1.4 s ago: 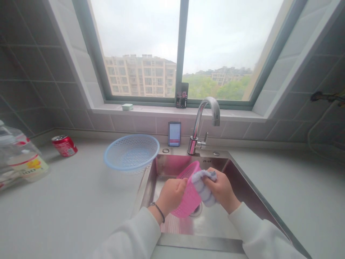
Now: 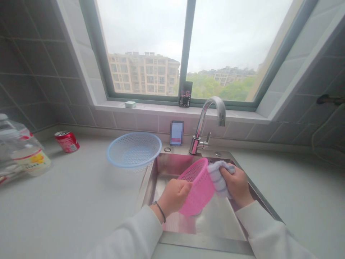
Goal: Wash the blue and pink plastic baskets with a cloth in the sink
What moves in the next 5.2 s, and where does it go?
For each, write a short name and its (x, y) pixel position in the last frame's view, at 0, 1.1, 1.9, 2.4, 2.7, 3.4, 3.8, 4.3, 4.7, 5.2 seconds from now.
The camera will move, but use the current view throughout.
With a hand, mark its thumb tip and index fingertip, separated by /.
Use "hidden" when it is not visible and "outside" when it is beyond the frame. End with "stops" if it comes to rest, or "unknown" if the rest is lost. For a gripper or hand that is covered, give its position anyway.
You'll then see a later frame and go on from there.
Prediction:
pink plastic basket: (196, 188) (193, 185) (192, 187) (189, 185) (189, 188) (197, 196) (192, 198) (190, 192) (198, 195) (198, 195)
white striped cloth: (219, 177) (212, 186) (211, 186) (197, 197) (202, 193) (218, 178) (211, 187) (208, 187) (218, 177) (218, 177)
left hand: (190, 180)/(182, 194) (193, 181)/(181, 192) (184, 174)/(183, 192) (184, 172)/(181, 188) (187, 173)/(182, 189) (195, 182)/(186, 195) (189, 183)/(191, 188) (187, 174)/(184, 186) (190, 180)/(188, 193) (191, 182)/(187, 194)
right hand: (220, 167)/(223, 175) (211, 176)/(215, 183) (208, 178)/(212, 185) (193, 189)/(202, 195) (197, 184)/(205, 190) (218, 167)/(223, 175) (210, 175)/(216, 183) (207, 176)/(212, 185) (216, 167)/(220, 176) (215, 167)/(219, 175)

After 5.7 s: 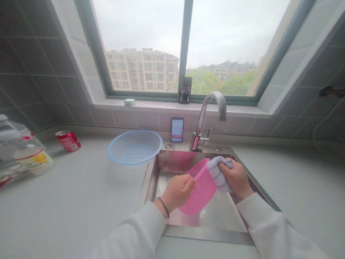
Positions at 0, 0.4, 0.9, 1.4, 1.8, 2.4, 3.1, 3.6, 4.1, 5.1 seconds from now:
right hand: (215, 163)/(220, 170) (219, 160)/(222, 168) (217, 161)/(222, 170) (216, 162)/(221, 170) (216, 161)/(219, 169) (222, 159)/(225, 167) (219, 160)/(223, 168) stops

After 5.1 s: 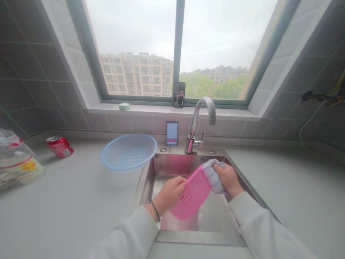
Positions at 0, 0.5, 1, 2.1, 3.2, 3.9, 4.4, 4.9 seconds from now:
pink plastic basket: (194, 194) (193, 192) (192, 187) (190, 185) (187, 183) (195, 186) (192, 187) (195, 191)
white striped cloth: (213, 175) (211, 176) (210, 177) (209, 176) (199, 188) (216, 174) (211, 177) (214, 175)
left hand: (184, 186)/(187, 189) (188, 181)/(182, 190) (185, 178)/(182, 190) (184, 176)/(179, 187) (184, 177)/(179, 187) (191, 185)/(182, 191) (188, 182)/(181, 189) (186, 184)/(185, 189)
right hand: (213, 163)/(214, 169) (209, 165)/(213, 172) (209, 166)/(213, 173) (207, 167)/(212, 175) (199, 176)/(205, 183) (215, 164)/(218, 171) (209, 167)/(213, 174) (212, 165)/(217, 173)

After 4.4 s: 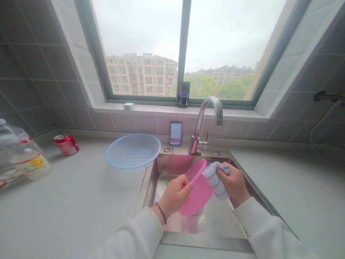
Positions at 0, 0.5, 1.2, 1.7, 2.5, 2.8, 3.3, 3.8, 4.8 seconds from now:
pink plastic basket: (197, 189) (200, 193) (192, 185) (192, 182) (195, 186) (194, 187) (196, 187) stops
white striped cloth: (216, 179) (219, 177) (203, 192) (201, 198) (214, 180) (213, 181) (217, 178) stops
left hand: (193, 183)/(185, 190) (190, 185)/(190, 191) (189, 180)/(185, 192) (189, 180)/(185, 191) (191, 181)/(184, 190) (192, 181)/(184, 190) (194, 185)/(185, 190) (191, 181)/(194, 185) (193, 186)/(191, 191)
right hand: (215, 168)/(219, 176) (218, 167)/(223, 175) (204, 180)/(210, 186) (201, 184)/(209, 190) (213, 169)/(218, 177) (212, 170)/(217, 178) (216, 167)/(222, 176) stops

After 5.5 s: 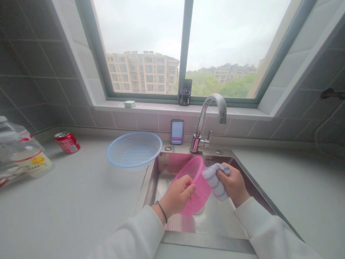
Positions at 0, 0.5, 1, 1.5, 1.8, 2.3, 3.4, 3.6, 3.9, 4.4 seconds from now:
white striped cloth: (215, 180) (218, 177) (214, 180) (207, 192) (213, 183) (208, 192) (213, 186) (213, 185) (217, 181) (222, 176)
right hand: (215, 169)/(220, 177) (217, 167)/(222, 176) (213, 169)/(219, 178) (208, 176)/(215, 183) (211, 172)/(218, 180) (209, 175)/(216, 183) (211, 171)/(218, 179) (210, 173)/(217, 181) (217, 168)/(223, 177) (224, 164)/(226, 171)

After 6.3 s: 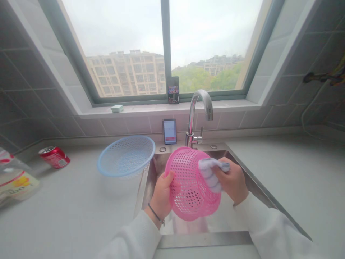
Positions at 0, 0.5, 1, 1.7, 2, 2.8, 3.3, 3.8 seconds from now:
pink plastic basket: (192, 183) (192, 181) (193, 181) (189, 182) (192, 185) (196, 192) (191, 188) (192, 189)
white striped cloth: (211, 173) (216, 169) (217, 169) (203, 185) (206, 181) (220, 171) (212, 172) (211, 175)
left hand: (175, 170)/(179, 170) (174, 170)/(179, 168) (174, 170)/(177, 171) (174, 171)/(177, 171) (176, 172)/(179, 173) (186, 178)/(183, 184) (190, 181)/(186, 187) (193, 185)/(189, 191)
right hand: (211, 166)/(215, 173) (216, 162)/(220, 169) (216, 162)/(219, 169) (204, 173)/(209, 178) (207, 171)/(212, 178) (217, 160)/(221, 167) (211, 163)/(216, 170) (208, 164)/(214, 171)

